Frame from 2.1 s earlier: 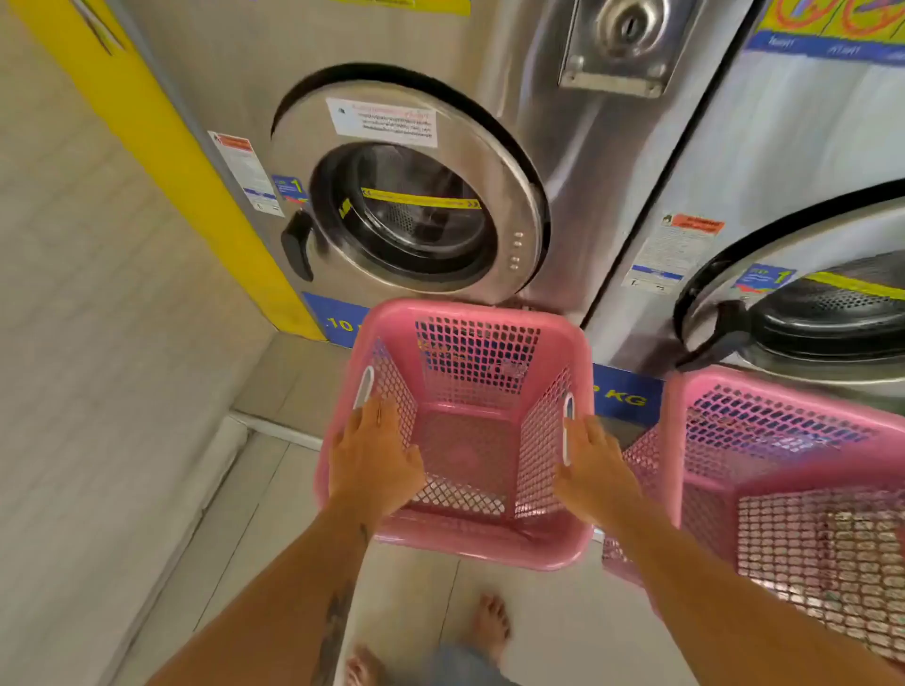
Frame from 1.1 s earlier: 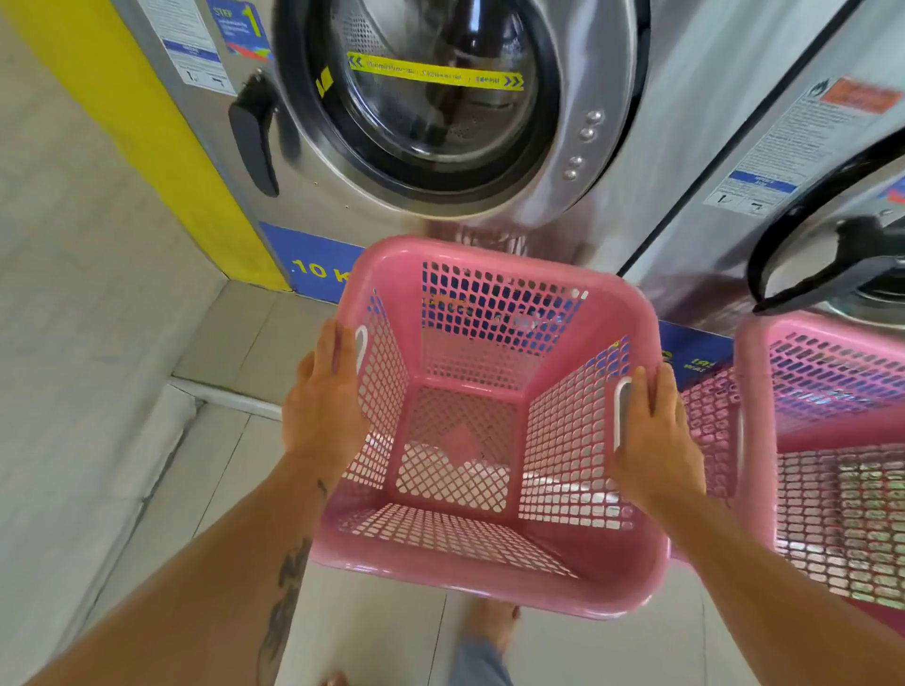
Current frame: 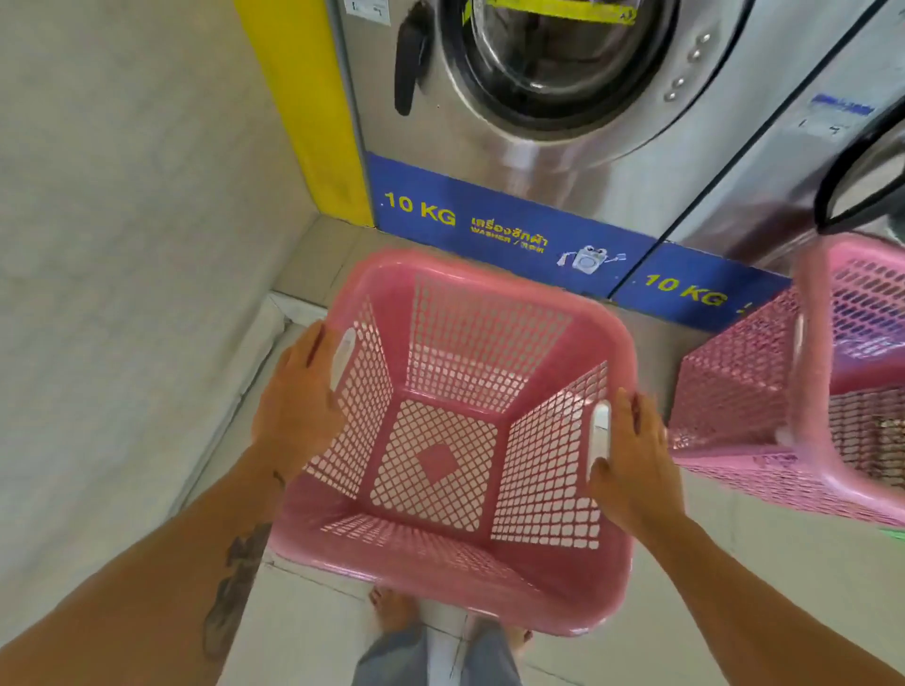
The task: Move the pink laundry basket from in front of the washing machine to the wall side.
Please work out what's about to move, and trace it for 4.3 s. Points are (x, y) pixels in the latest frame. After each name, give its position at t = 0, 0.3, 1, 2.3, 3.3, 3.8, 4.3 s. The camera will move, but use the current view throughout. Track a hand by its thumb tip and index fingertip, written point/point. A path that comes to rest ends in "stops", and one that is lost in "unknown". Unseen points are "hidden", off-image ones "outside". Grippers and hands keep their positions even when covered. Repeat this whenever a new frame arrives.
pink laundry basket: (460, 438) (438, 447) (414, 458) (541, 500) stops
pink laundry basket: (806, 389) (806, 389) (806, 389) (844, 402) (733, 525) (698, 525) (697, 513)
left hand: (329, 393)/(331, 325) (319, 424)/(321, 369) (322, 428)/(328, 391) (827, 391)/(857, 332) (678, 517)/(692, 456) (622, 537)/(636, 472) (772, 524)/(784, 494)
right hand: (605, 469)/(614, 398) (553, 469)/(563, 405) (520, 483)/(529, 433) outside outside (869, 609)/(885, 550) outside

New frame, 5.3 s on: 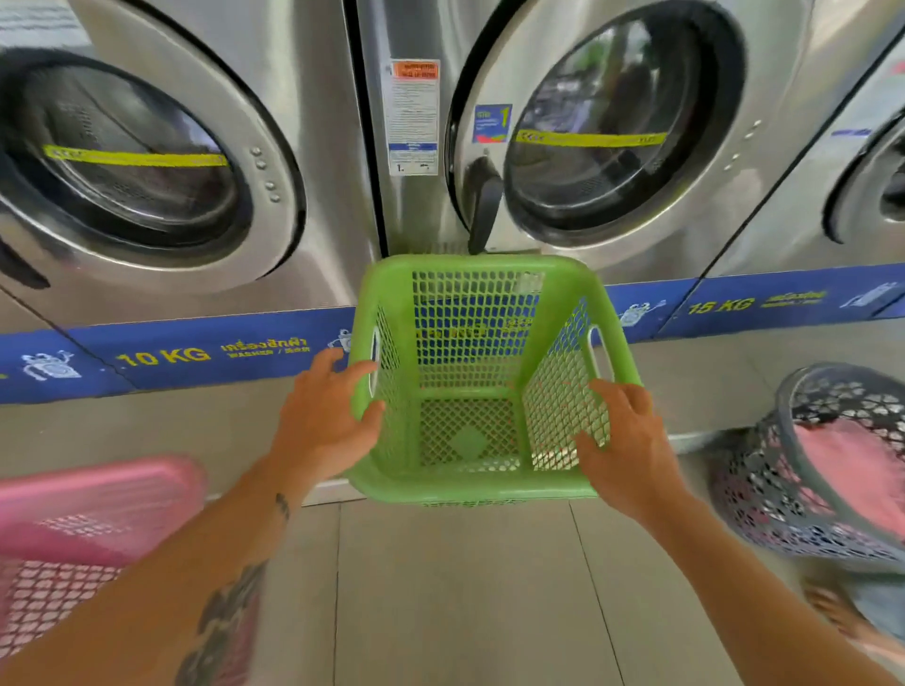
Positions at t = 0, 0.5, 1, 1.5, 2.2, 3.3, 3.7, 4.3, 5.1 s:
green laundry basket: (488, 379) (492, 383) (456, 472) (429, 561) (432, 533) (420, 477) stops
left hand: (377, 405)/(371, 366) (372, 408)/(373, 365) (278, 523)/(290, 472) (222, 626)/(224, 568) (222, 633)/(251, 581) unknown
right hand: (585, 442)/(592, 388) (612, 398)/(608, 353) (595, 492)/(580, 437) (524, 571)/(514, 515) (479, 586)/(496, 541) outside unknown

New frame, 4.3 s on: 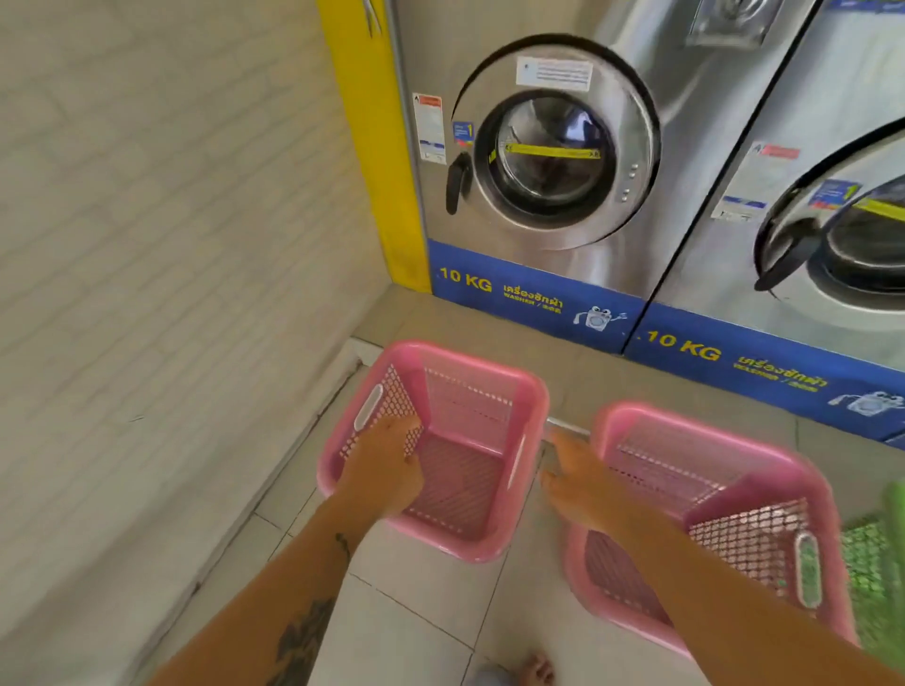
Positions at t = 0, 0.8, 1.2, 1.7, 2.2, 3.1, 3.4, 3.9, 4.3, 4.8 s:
pink laundry basket: (438, 450) (451, 468) (440, 460) (380, 474) outside hidden hidden hidden hidden hidden
left hand: (406, 452)/(417, 416) (369, 425)/(376, 387) (350, 414)/(355, 378) (215, 485)/(215, 439) outside unknown
right hand: (544, 474)/(539, 436) (508, 455)/(526, 419) (513, 440)/(522, 402) (476, 378)/(457, 326) (364, 585)/(291, 522) unknown

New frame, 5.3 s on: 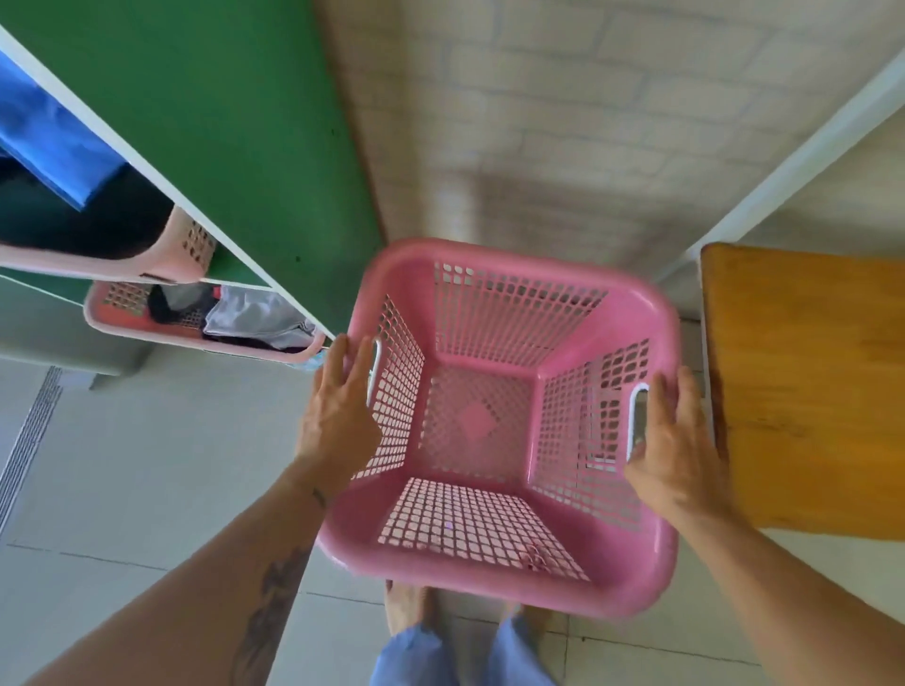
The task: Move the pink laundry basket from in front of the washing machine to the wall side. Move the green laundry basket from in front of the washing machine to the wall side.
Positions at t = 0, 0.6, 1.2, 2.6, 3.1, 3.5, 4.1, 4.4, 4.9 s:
pink laundry basket: (502, 427) (497, 407) stops
left hand: (343, 419)/(375, 342) (564, 368)/(619, 336) unknown
right hand: (629, 460)/(654, 381) outside unknown

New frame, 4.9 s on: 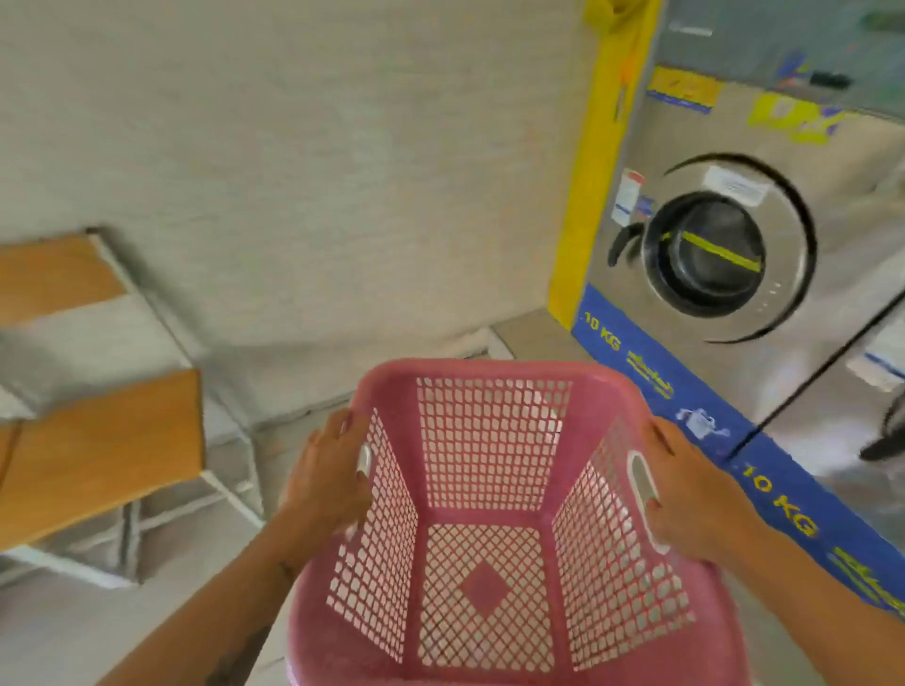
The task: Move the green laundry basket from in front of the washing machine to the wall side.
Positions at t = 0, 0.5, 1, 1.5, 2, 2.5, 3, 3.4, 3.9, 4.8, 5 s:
pink laundry basket: (509, 537) outside outside outside outside outside outside outside outside stops
left hand: (349, 477)/(358, 409) outside unknown
right hand: (639, 492)/(633, 411) (61, 551)/outside outside outside outside outside outside outside outside outside outside

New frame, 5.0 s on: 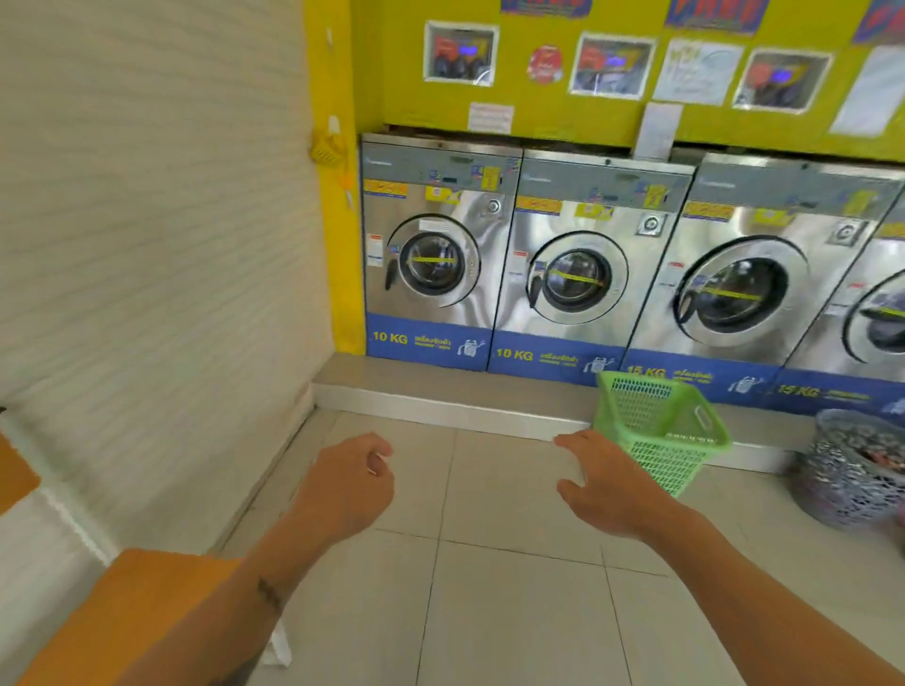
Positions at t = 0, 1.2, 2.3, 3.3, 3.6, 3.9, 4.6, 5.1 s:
green laundry basket: (658, 431) (658, 431) (655, 429) (669, 370) (667, 391) (691, 483) outside hidden
left hand: (385, 454)/(399, 444) (660, 341)/(650, 335) (618, 410)/(612, 384) (655, 363)/(634, 346) (693, 409)/(660, 386) (816, 578)/(766, 548) unknown
right hand: (563, 476)/(559, 432) (762, 353)/(764, 346) (705, 421)/(703, 401) (702, 324)/(687, 313) (684, 329)/(663, 318) (683, 386)/(660, 373) (526, 669)/(497, 672) unknown

